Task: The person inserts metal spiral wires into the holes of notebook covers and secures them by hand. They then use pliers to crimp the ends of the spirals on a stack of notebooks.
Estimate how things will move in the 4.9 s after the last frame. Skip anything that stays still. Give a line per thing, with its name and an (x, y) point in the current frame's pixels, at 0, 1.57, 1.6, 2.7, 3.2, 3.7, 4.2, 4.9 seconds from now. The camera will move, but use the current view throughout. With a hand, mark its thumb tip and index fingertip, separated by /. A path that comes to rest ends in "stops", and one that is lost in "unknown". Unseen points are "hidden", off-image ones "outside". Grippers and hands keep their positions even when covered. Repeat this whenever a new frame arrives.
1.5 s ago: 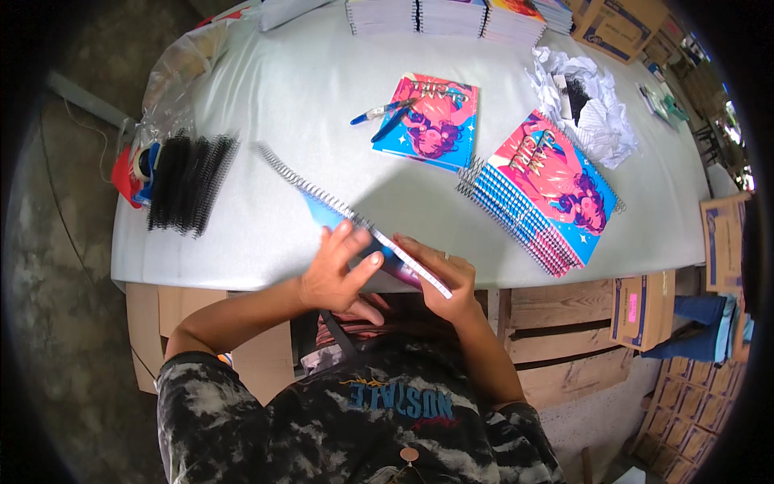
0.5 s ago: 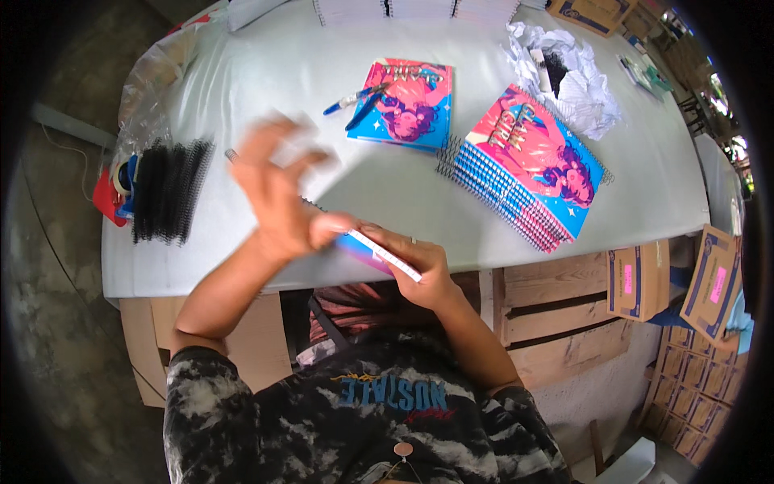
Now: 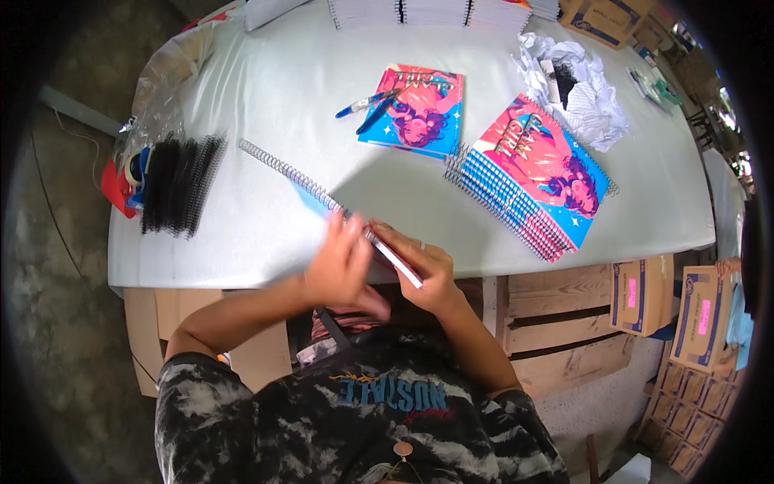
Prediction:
pink and blue Glam Girl notebook: (353, 230) (399, 244) (395, 258) (543, 158) stops
pink and blue Glam Girl notebook: hidden hidden hidden hidden hidden hidden (422, 127) (423, 46)
pink and blue Glam Girl notebook: (414, 110) (414, 110) (414, 110) (414, 110) (414, 110) (414, 110) (437, 101) (414, 112)
black spiral wire: (302, 181) (396, 207) (386, 220) (533, 253) (526, 190) (521, 196) (516, 191) (516, 190)
left hand: (377, 314)/(352, 228) (325, 276)/(335, 242) (319, 266)/(330, 242) (442, 165)/(431, 121) (473, 124)/(470, 127) (421, 135)/(433, 117) (423, 142)/(418, 130) (399, 55)/(399, 56)
right hand: (382, 267)/(377, 229) (336, 310)/(362, 218) (343, 295)/(360, 220) (602, 256)/(636, 235) (569, 227)/(593, 221) (562, 240)/(591, 235) (555, 235)/(572, 223) (552, 238)/(577, 225)

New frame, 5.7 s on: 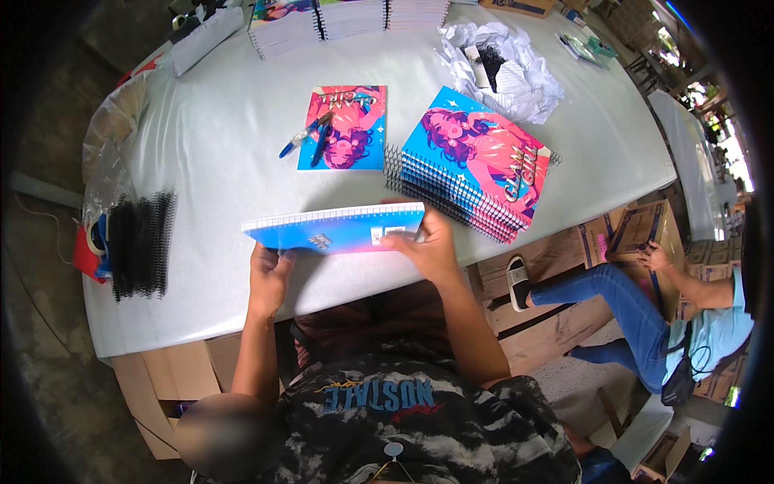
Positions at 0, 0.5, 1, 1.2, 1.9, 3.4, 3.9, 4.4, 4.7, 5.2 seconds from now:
pink and blue Glam Girl notebook: (339, 230) (337, 241) (337, 233) (339, 222) (352, 209) (345, 243) (326, 261) (320, 287) (319, 293) (313, 285)
black spiral wire: hidden hidden hidden (174, 247) (259, 196) (228, 205) (221, 231) (208, 255) (208, 268) (240, 258)
left hand: (291, 251)/(289, 231) (276, 257)/(276, 241) (165, 267)/(159, 268) (163, 249)/(168, 230) (254, 198)/(259, 208) (275, 220)/(263, 182) (303, 280)/(240, 223) (267, 268)/(199, 229) (284, 307)/(220, 251) (327, 338)/(293, 295)
right hand: (383, 235)/(394, 213) (375, 246)/(361, 224) (381, 238)/(368, 219) (383, 231)/(372, 211) (394, 218)/(388, 197) (378, 257)/(368, 232) (362, 283)/(354, 258) (353, 298)/(343, 277) (348, 303)/(337, 282) (347, 302)/(335, 277)

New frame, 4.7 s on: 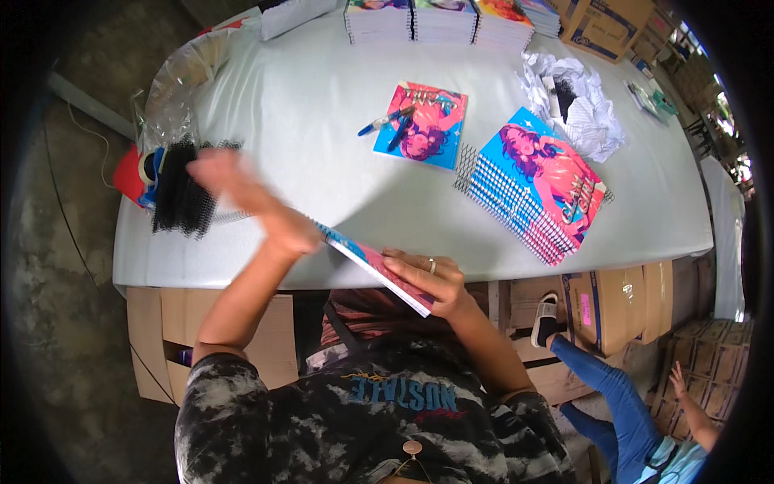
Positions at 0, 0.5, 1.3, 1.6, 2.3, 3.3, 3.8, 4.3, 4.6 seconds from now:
pink and blue Glam Girl notebook: (375, 264) (370, 255) (380, 242) (383, 242) (388, 218) (410, 260) (580, 138) (555, 172) (547, 172)
black spiral wire: (269, 214) (310, 211) (334, 188) (346, 193) (384, 193) (442, 240) (631, 87) (581, 150) (576, 149)
left hand: (332, 272)/(287, 200) (364, 313)/(351, 258) (401, 295)/(390, 215) (408, 307)/(399, 220) (427, 313)/(417, 243) (393, 228)/(400, 215) (527, 81)/(496, 56) (492, 138)/(479, 150) (501, 107)/(495, 140)
right hand: (399, 281)/(396, 256) (397, 281)/(395, 251) (397, 266)/(398, 239) (400, 266)/(400, 236) (397, 255)/(405, 209) (412, 241)/(429, 232) (641, 261)/(643, 232) (584, 231)/(593, 220) (612, 232)/(583, 215)

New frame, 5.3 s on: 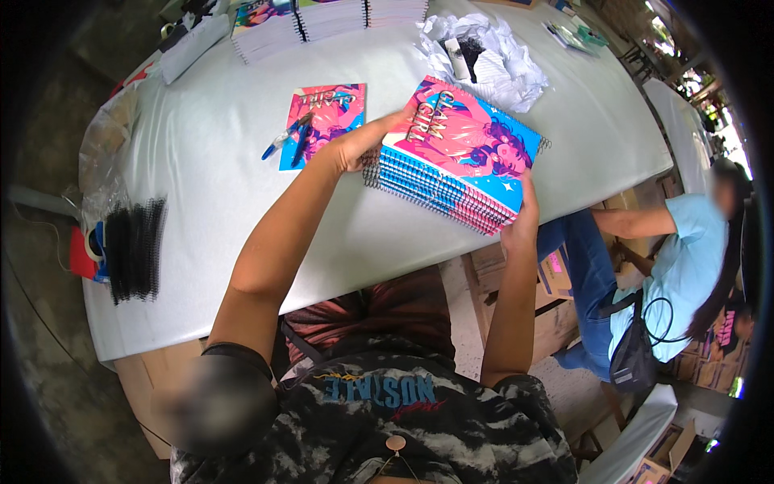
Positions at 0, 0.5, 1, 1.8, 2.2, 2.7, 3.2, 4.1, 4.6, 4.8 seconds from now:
pink and blue Glam Girl notebook: (323, 123) (323, 123) (323, 125) (300, 268) (284, 241) (325, 234) stops
left hand: (391, 105)/(411, 126) (354, 137)/(375, 165) (346, 136)/(339, 122) (307, 343)/(313, 291) (241, 253)/(238, 246) (287, 249)/(284, 230) (162, 263)/(153, 262) (154, 260)/(150, 269) (154, 259)/(152, 265) (138, 260)/(133, 261)
right hand: (530, 173)/(510, 162) (520, 221)/(502, 199) (522, 229)/(539, 202) (336, 297)/(324, 276) (342, 235)/(351, 202) (358, 244)/(357, 230) (362, 243)/(348, 226) (371, 244)/(355, 228) (362, 253)/(348, 235) (365, 256)/(352, 238)

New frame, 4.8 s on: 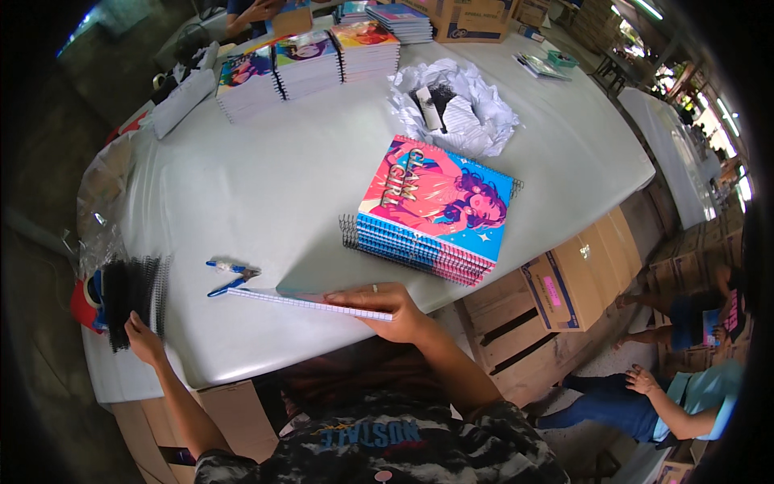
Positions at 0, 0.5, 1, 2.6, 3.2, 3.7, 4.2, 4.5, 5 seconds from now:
pink and blue Glam Girl notebook: (311, 302) (316, 299) (326, 284) (322, 305) (305, 331) (298, 332) (296, 349) (301, 352) (322, 335)
black spiral wire: (157, 302) (188, 299) (235, 268) (247, 281) (196, 282) (223, 305) (209, 319) (212, 319) (228, 344)
left hand: (135, 312)/(131, 312) (161, 284)/(168, 282) (231, 272)/(237, 275) (256, 294)/(248, 266) (268, 345)/(187, 304) (296, 360)/(233, 318) (258, 349)/(189, 302) (312, 368)/(239, 323) (302, 381)/(267, 309)
right hand: (349, 316)/(334, 301) (352, 312)/(340, 294) (366, 290)/(359, 272) (361, 315)/(347, 299) (341, 345)/(330, 330) (334, 346)/(322, 333) (329, 359)/(314, 346) (327, 357)/(312, 343) (338, 358)/(321, 351)

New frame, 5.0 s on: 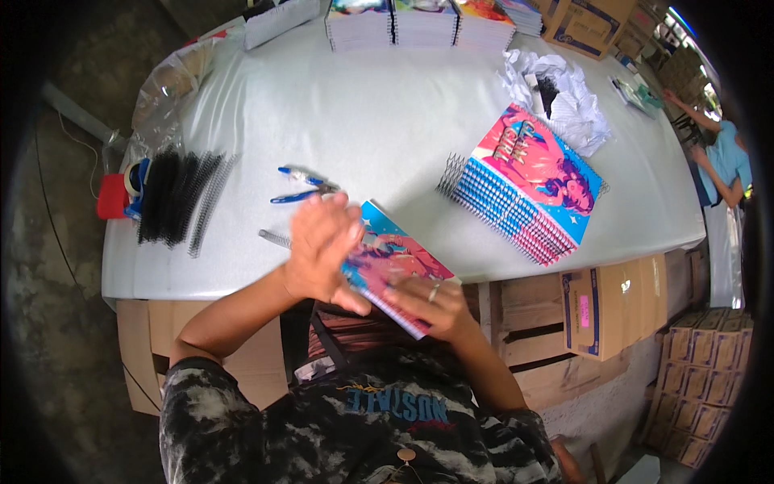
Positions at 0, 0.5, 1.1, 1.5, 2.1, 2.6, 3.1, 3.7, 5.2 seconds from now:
pink and blue Glam Girl notebook: (393, 269) (386, 259) (373, 270) (377, 252) (349, 248) (364, 248) (346, 252) (403, 230) (421, 289)
black spiral wire: (296, 246) (328, 213) (288, 211) (302, 204) (301, 222) (324, 209) (317, 217) (419, 227) (446, 262)
left hand: (366, 309)/(358, 218) (387, 243)/(343, 146) (374, 304)/(332, 216) (398, 247)/(371, 229) (361, 299)/(297, 221) (376, 355)/(380, 289) (395, 332)/(389, 240) (396, 340)/(385, 269) (399, 245)/(404, 239)
right hand: (399, 298)/(390, 284) (413, 273)/(408, 251) (392, 285)/(388, 261) (400, 274)/(398, 247) (376, 293)/(372, 265) (381, 288)/(384, 252) (377, 288)/(375, 257) (362, 340)/(387, 267) (412, 252)/(414, 238)

